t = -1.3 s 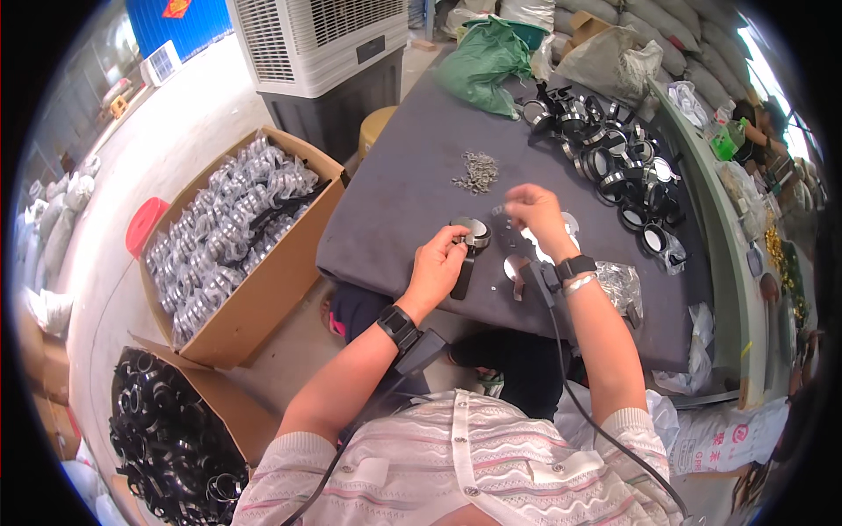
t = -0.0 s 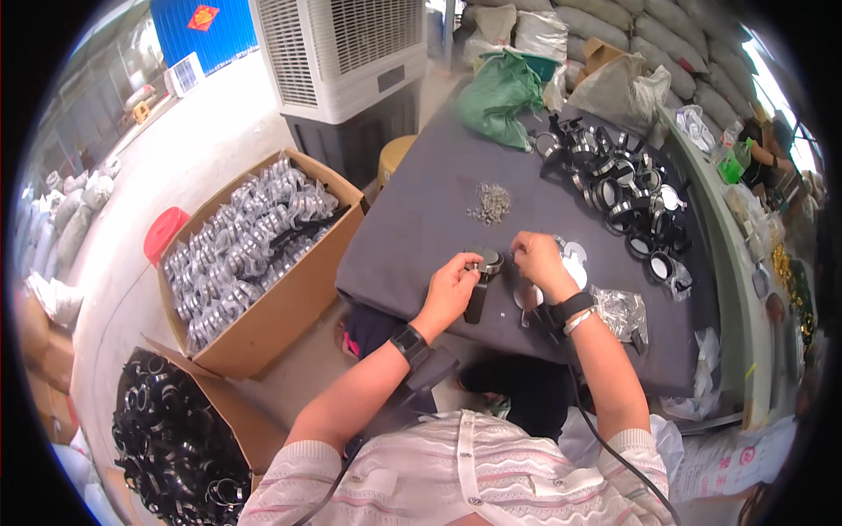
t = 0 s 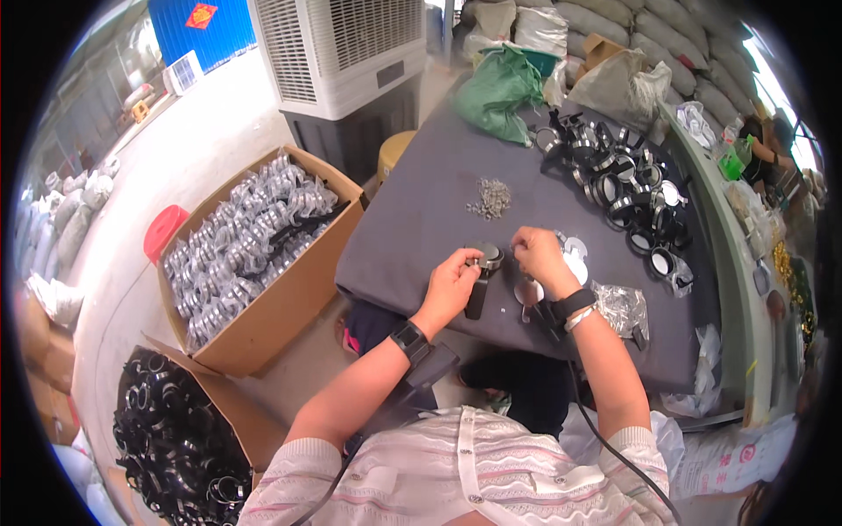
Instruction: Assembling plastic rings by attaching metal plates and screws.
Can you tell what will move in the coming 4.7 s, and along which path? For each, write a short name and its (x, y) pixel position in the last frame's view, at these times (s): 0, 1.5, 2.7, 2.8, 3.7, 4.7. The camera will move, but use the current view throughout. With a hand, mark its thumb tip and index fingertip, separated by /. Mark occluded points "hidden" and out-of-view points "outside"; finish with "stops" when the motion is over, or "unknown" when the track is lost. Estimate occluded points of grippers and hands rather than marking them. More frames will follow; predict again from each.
right hand: (523, 250)/(517, 246) (547, 283)/(548, 280) (557, 295)/(559, 292) (543, 289)/(542, 281) (491, 270)/(490, 273) (490, 274)/(492, 280)

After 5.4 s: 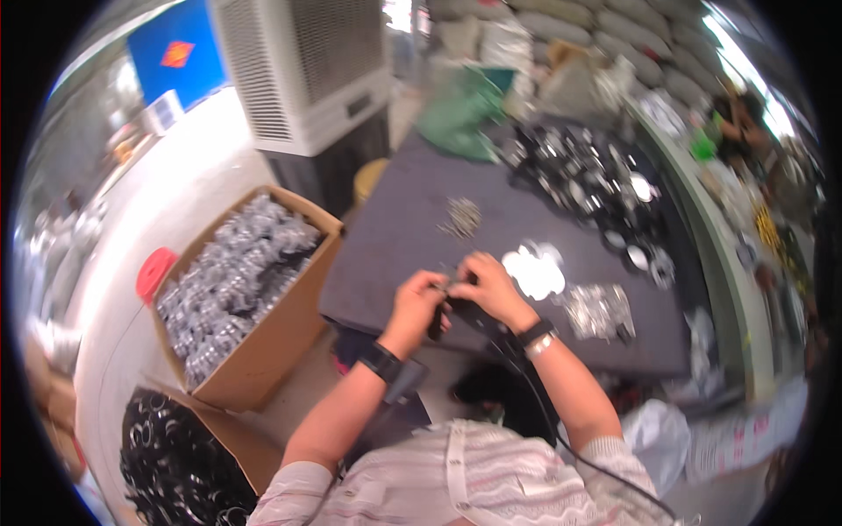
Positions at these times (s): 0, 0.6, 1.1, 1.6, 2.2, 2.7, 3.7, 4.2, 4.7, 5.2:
left hand: (446, 289)/(450, 280) (450, 293)/(445, 288) (447, 287)/(443, 289) (451, 293)/(447, 294) (446, 293)/(444, 294) (454, 297)/(444, 289) (358, 273)/(351, 249) (187, 439)/(188, 436) (216, 444)/(216, 446) (203, 325)/(211, 318)
right hand: (456, 292)/(469, 279) (511, 322)/(525, 314) (626, 334)/(629, 329) (625, 329)/(628, 318) (462, 302)/(465, 290) (455, 289)/(460, 278) (621, 164)/(611, 158) (510, 270)/(511, 264) (532, 268)/(529, 262) (453, 295)/(447, 290)

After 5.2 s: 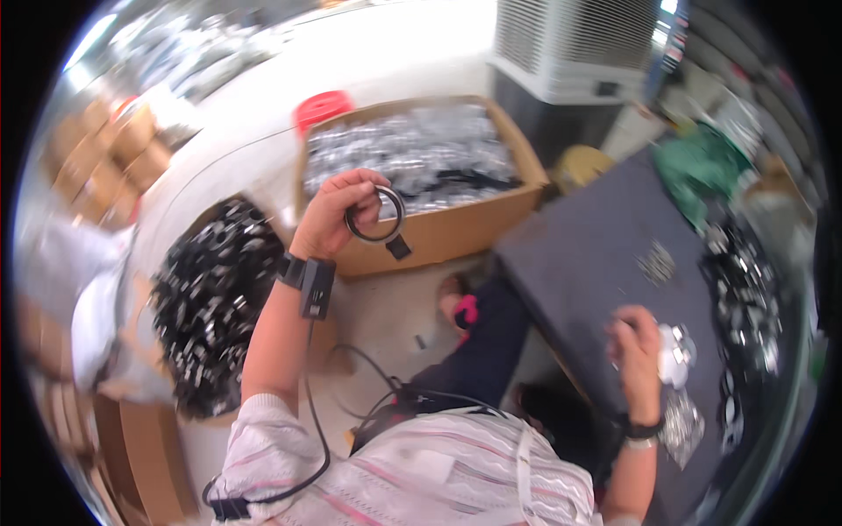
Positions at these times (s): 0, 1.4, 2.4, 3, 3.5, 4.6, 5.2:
black plastic ring with handle and metal band: (375, 214) (620, 308) (619, 309) (619, 308) (611, 306) (613, 307) (624, 312)
round shiny metal plate with tab: hidden (646, 364) (629, 303) (624, 304) (619, 305) (620, 305) (630, 309)
left hand: (365, 187)/(378, 186) (611, 331)/(621, 301) (610, 335)/(624, 313) (610, 316)/(621, 310) (593, 311)/(604, 306) (601, 308)/(610, 306) (614, 318)/(621, 314)
right hand: (618, 325)/(616, 316) (623, 388)/(627, 380) (624, 331)/(628, 323) (646, 314)/(648, 306) (617, 352)/(620, 350) (611, 371)/(617, 370) (624, 337)/(630, 333)

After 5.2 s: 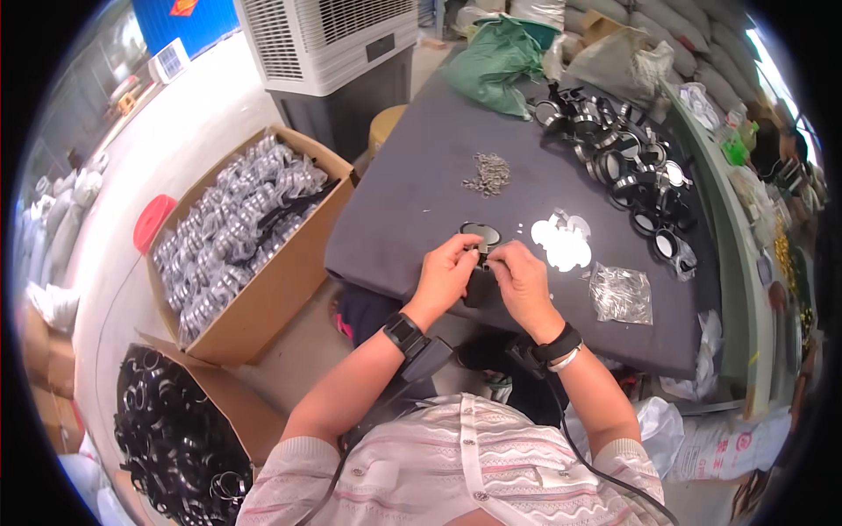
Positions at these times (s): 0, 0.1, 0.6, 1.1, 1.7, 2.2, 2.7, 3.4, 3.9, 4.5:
left hand: (472, 253)/(478, 244) (465, 253)/(473, 244) (466, 260)/(472, 245) (471, 253)/(474, 243) (457, 254)/(464, 244) (474, 260)/(477, 250) (468, 257)/(471, 252) (466, 256)/(471, 251) (473, 259)/(479, 250) (466, 257)/(463, 253)
right hand: (492, 264)/(494, 257) (483, 260)/(486, 254) (480, 257)/(483, 254) (576, 274)/(573, 270) (556, 282)/(560, 276) (525, 278)/(528, 274) (488, 266)/(489, 261) (480, 256)/(489, 248) (492, 274)/(503, 242) (504, 284)/(503, 270)

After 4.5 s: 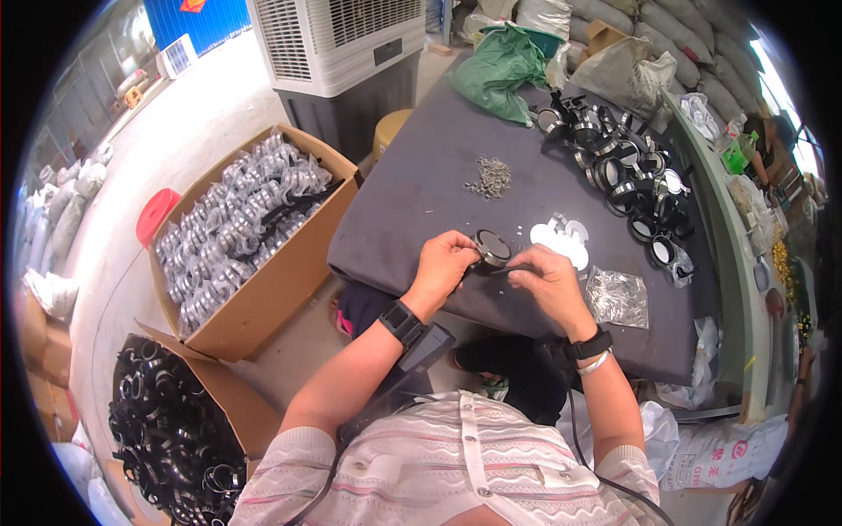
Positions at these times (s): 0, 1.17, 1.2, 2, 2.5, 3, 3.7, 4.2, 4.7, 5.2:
black plastic ring with handle and metal band: (491, 250) (479, 250) (477, 249) (478, 250) (479, 250) (485, 246) (493, 246) (478, 252) (468, 246) (487, 251)
left hand: (477, 253)/(474, 249) (479, 264)/(466, 253) (477, 265)/(464, 253) (481, 262)/(466, 249) (480, 267)/(468, 250) (472, 261)/(470, 253) (479, 251)/(476, 250) (459, 261)/(457, 261) stops
right hand: (512, 280)/(511, 266) (484, 255)/(485, 245) (481, 256)/(483, 246) (484, 251)/(487, 240) (488, 261)/(492, 251) (493, 261)/(497, 249) (497, 267)/(498, 254) (478, 261)/(485, 250) (472, 251)/(477, 241) (482, 263)/(486, 253)

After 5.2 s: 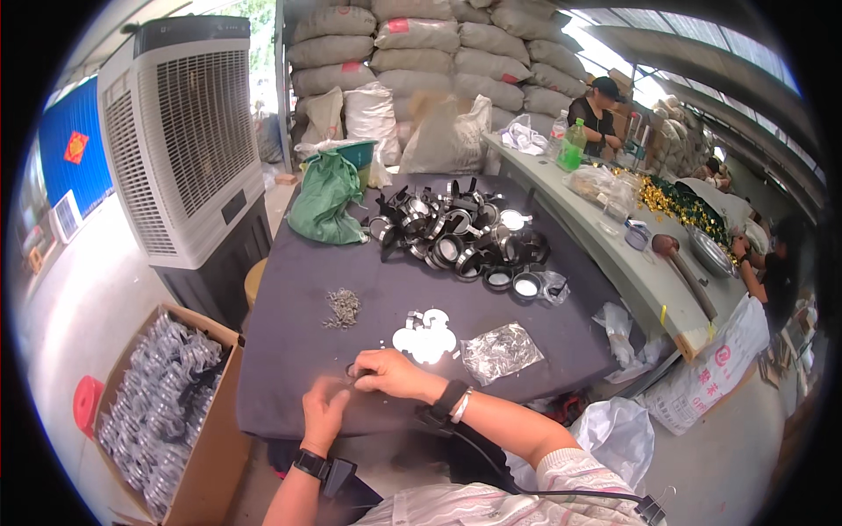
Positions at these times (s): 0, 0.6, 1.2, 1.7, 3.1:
left hand: (344, 390)/(338, 387) (346, 381)/(345, 380) (360, 380)/(355, 376) (358, 378)/(353, 377) (356, 382)/(353, 383)
right hand: (359, 385)/(358, 376) (397, 388)/(404, 372) (364, 380)/(362, 374) (363, 379)/(360, 374) (370, 386)/(369, 374)

